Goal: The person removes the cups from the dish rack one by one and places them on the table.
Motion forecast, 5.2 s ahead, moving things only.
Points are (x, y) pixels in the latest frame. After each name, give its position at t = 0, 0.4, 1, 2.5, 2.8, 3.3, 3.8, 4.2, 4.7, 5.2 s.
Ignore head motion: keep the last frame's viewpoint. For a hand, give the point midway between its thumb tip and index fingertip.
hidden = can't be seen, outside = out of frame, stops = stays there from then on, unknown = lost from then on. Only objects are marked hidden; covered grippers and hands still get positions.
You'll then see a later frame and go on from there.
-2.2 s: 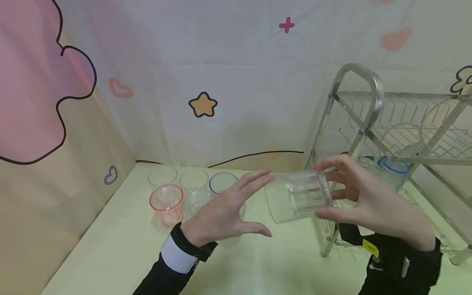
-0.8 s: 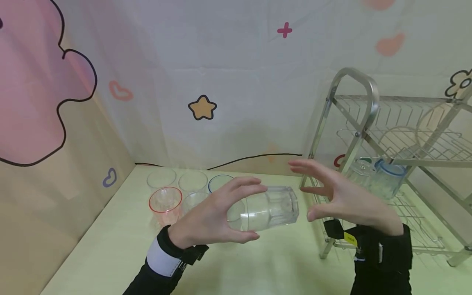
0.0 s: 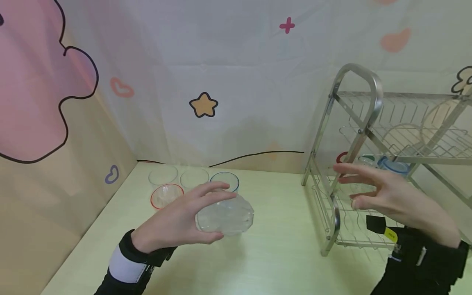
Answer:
clear faceted cup: (226, 216) (205, 224) (186, 228) (173, 231) (169, 231) (168, 233) (171, 231) (172, 235) stops
clear faceted cup: (364, 166) (364, 166) (364, 166) (364, 166) (355, 171) (355, 171) (359, 170) (364, 171) (374, 176) (394, 184)
left hand: (233, 212) (213, 219) (196, 222) (184, 225) (182, 226) (181, 225) (188, 227) (196, 223) (206, 215) (228, 211)
right hand: (335, 183) (354, 177) (349, 169) (344, 165) (343, 164) (344, 168) (349, 168) (354, 166) (371, 171) (377, 170)

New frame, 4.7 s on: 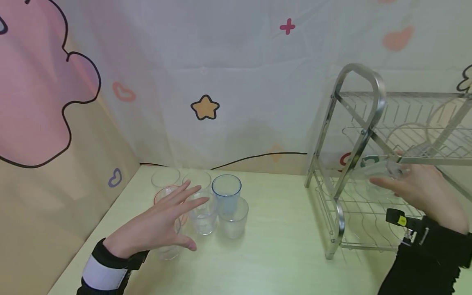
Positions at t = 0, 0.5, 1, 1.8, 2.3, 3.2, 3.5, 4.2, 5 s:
clear faceted cup: (378, 178) (387, 184) (386, 190) (389, 195) (371, 203) (317, 196) (308, 195) (298, 200) (275, 214)
left hand: (208, 218) (229, 213) (250, 199) (252, 199) (264, 196) (295, 212) (294, 207) (288, 204) (276, 212)
right hand: (375, 172) (381, 171) (381, 179) (392, 180) (373, 187) (325, 183) (317, 182) (309, 181) (364, 183)

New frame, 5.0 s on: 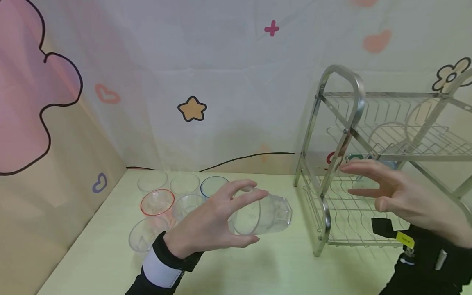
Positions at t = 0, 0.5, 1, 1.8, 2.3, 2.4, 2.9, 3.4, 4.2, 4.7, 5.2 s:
clear faceted cup: (261, 214) (244, 240) (212, 243) (195, 242) (190, 241) (190, 241) (191, 245) (189, 248) (186, 248) (185, 249) (181, 247)
blue translucent cup: (381, 170) (381, 170) (381, 170) (381, 170) (363, 173) (364, 174) (363, 174) (365, 174) (362, 176) (362, 179) (369, 184)
left hand: (263, 212) (249, 236) (225, 240) (209, 242) (202, 239) (202, 239) (201, 240) (200, 242) (200, 243) (201, 242) (213, 245)
right hand: (347, 180) (351, 172) (353, 171) (358, 166) (358, 161) (358, 161) (358, 160) (360, 162) (367, 167) stops

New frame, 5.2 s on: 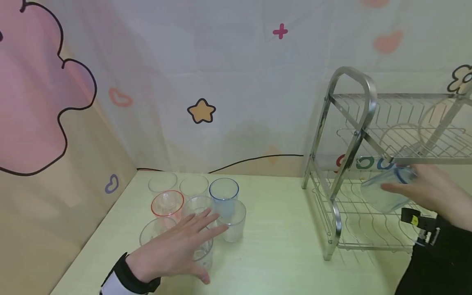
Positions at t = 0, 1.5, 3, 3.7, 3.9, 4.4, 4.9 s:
blue translucent cup: (388, 188) (385, 204) (337, 211) (323, 217) (319, 222) (305, 239) (275, 247)
left hand: (223, 247) (287, 231) (323, 224) (313, 224) (311, 226) (304, 240) (276, 243)
right hand: (381, 167) (387, 188) (345, 195) (334, 198) (334, 192) (331, 187) (325, 188)

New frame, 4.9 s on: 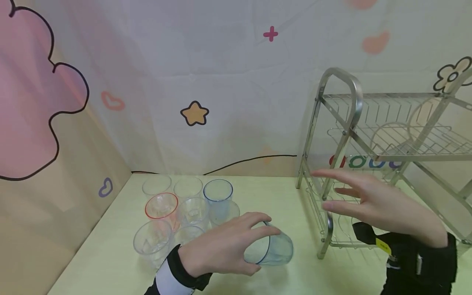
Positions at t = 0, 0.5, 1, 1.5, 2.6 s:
blue translucent cup: (268, 246) (249, 252) (234, 256) (230, 257) (228, 255)
left hand: (270, 243) (252, 248) (241, 252) stops
right hand: (316, 186) (312, 186) (309, 184) stops

